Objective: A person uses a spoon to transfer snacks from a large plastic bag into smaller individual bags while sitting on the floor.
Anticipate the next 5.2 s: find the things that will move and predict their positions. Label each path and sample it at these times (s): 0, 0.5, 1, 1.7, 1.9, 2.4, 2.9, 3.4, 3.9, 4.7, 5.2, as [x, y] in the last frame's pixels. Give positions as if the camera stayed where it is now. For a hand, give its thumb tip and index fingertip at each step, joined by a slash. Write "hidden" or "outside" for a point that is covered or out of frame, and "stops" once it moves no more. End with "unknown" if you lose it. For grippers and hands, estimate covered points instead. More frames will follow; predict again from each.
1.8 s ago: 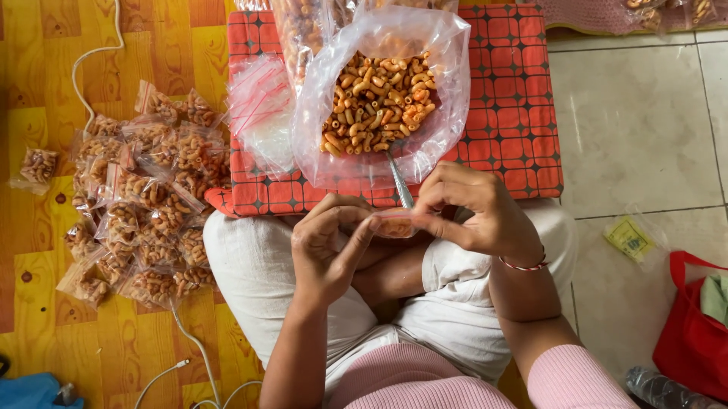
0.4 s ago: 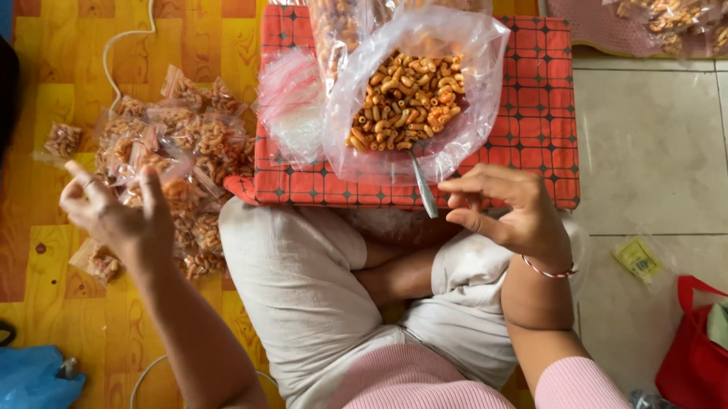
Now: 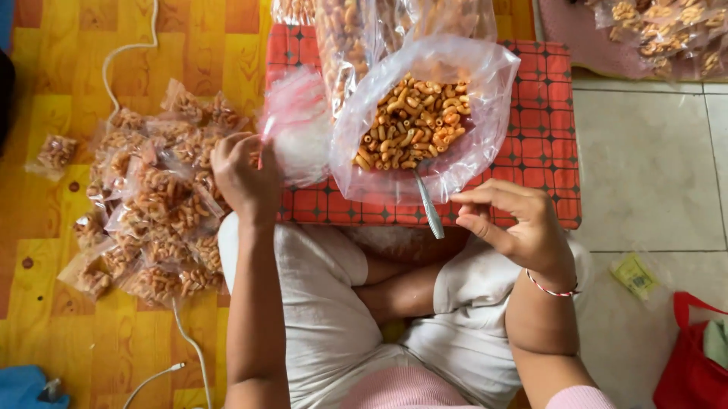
small clear zip bag: [279, 142] [412, 224] [421, 213] [413, 199] [412, 206] [429, 200] [440, 220] [421, 267] [405, 264] [411, 262] [410, 273]
small clear zip bag: hidden [278, 172] [264, 145] [256, 129] [265, 137] [271, 149] [292, 166] stops
left hand: [274, 140]/[263, 145] [410, 228]/[411, 221] [253, 160]/[266, 179] [282, 141]/[275, 142] [280, 141]/[270, 143] [264, 147]/[267, 137] [294, 178]/[276, 164] [433, 292]/[429, 238] [414, 280]/[408, 230] [417, 264]/[426, 232] [411, 289]/[425, 248]
right hand: [456, 217]/[454, 203] [425, 220]/[418, 205] [452, 210]/[454, 211] [447, 205]/[444, 207] [443, 205]/[440, 207] [458, 202]/[456, 204] [455, 220]/[457, 223] [430, 286]/[441, 243] [417, 275]/[416, 270] [413, 264]/[423, 268] [434, 278]/[426, 278]

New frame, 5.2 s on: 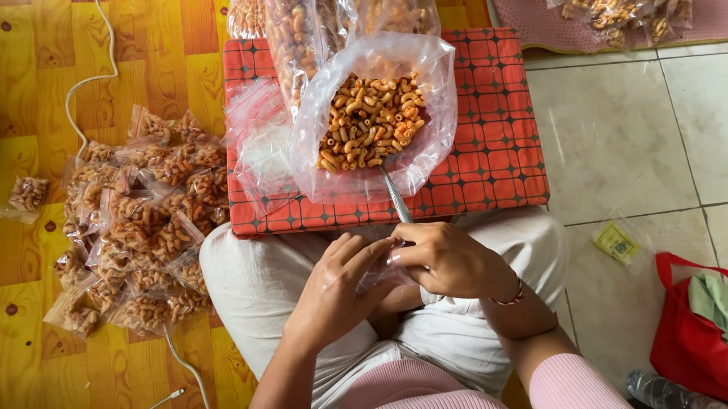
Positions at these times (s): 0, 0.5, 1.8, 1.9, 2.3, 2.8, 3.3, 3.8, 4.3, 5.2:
metal spoon: [394, 192] [394, 192] [437, 159] [445, 160] [440, 229] [432, 182] [438, 164] [446, 154] [477, 95] [404, 132]
small clear zip bag: [387, 268] [372, 284] [345, 229] [347, 226] [359, 220] [344, 234] [342, 200] [343, 181] [405, 155] [337, 224]
left hand: [389, 283]/[396, 242] [386, 300]/[381, 234] [373, 223]/[342, 192] [375, 221]/[344, 190] [385, 215]/[349, 180] [372, 230]/[331, 191] [378, 210]/[335, 174] [380, 182]/[348, 155] [426, 160]/[403, 119] [346, 241]/[344, 194]
right hand: [412, 271]/[403, 271] [385, 277]/[392, 273] [480, 149]/[467, 141] [491, 151]/[477, 143] [476, 240]/[459, 233] [444, 178]/[439, 173] [459, 177]/[449, 168] [480, 171]/[470, 163] [492, 158]/[476, 152] [410, 184]/[406, 175]

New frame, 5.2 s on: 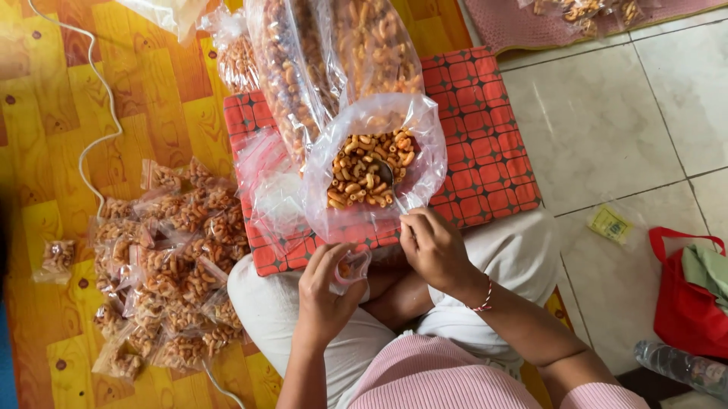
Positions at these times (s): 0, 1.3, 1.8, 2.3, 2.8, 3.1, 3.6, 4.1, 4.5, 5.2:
metal spoon: [398, 201] hidden hidden hidden hidden [421, 213] [458, 226] [436, 226] [441, 215] [461, 204]
small clear zip bag: [350, 270] [371, 270] [378, 268] [372, 266] [388, 285] [385, 266] [410, 264] [411, 265] [411, 262] [379, 214]
left hand: [360, 282]/[353, 246] [378, 280]/[372, 266] [384, 276]/[376, 264] [377, 274]/[371, 262] [395, 275]/[383, 269] [385, 263]/[374, 255] [412, 263]/[397, 249] [413, 266]/[399, 250] [416, 265]/[398, 248] [398, 212]/[380, 210]
right hand: [406, 224]/[402, 219] [341, 126]/[340, 132] [340, 141]/[344, 151] [394, 195]/[384, 139] [423, 264]/[403, 244] [443, 240]/[428, 222] [477, 228]/[481, 226] [435, 229]/[442, 225] [460, 219]/[455, 216] [481, 208]/[478, 204]

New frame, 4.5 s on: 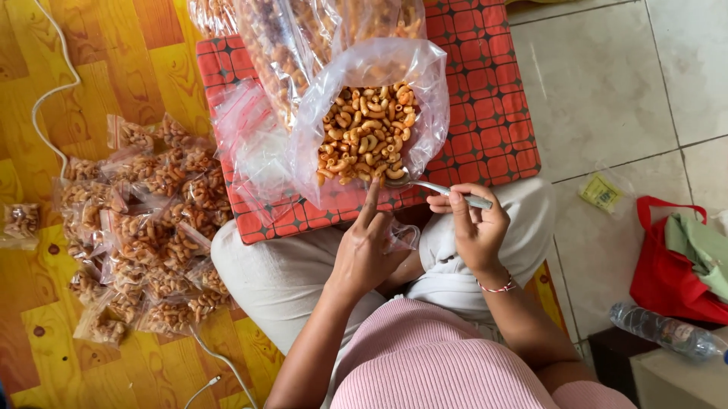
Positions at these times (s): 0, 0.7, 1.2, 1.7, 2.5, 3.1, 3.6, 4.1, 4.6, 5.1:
metal spoon: [437, 189] [461, 178] [469, 180] [428, 199] [430, 185] [477, 176] [446, 207] [435, 189] [439, 180] [491, 176]
small clear zip bag: [402, 237] [368, 191] [402, 173] [396, 170] [326, 206] [373, 191] [406, 182] [321, 185] [333, 193] [388, 182]
left hand: [407, 241]/[388, 223] [389, 188]/[369, 187] [426, 178]/[394, 153] [401, 172]/[386, 145] [365, 211]/[332, 177] [396, 190]/[365, 177] [430, 193]/[398, 163] [358, 166]/[338, 171] [366, 182]/[336, 168] [404, 188]/[372, 160]
right hand: [457, 193]/[452, 189] [483, 183]/[479, 179] [484, 186]/[481, 180] [451, 234]/[431, 213] [437, 194]/[443, 185] [522, 179]/[514, 174] [475, 232]/[458, 235] [443, 196]/[451, 193] [464, 184]/[459, 180] [540, 181]/[533, 177]

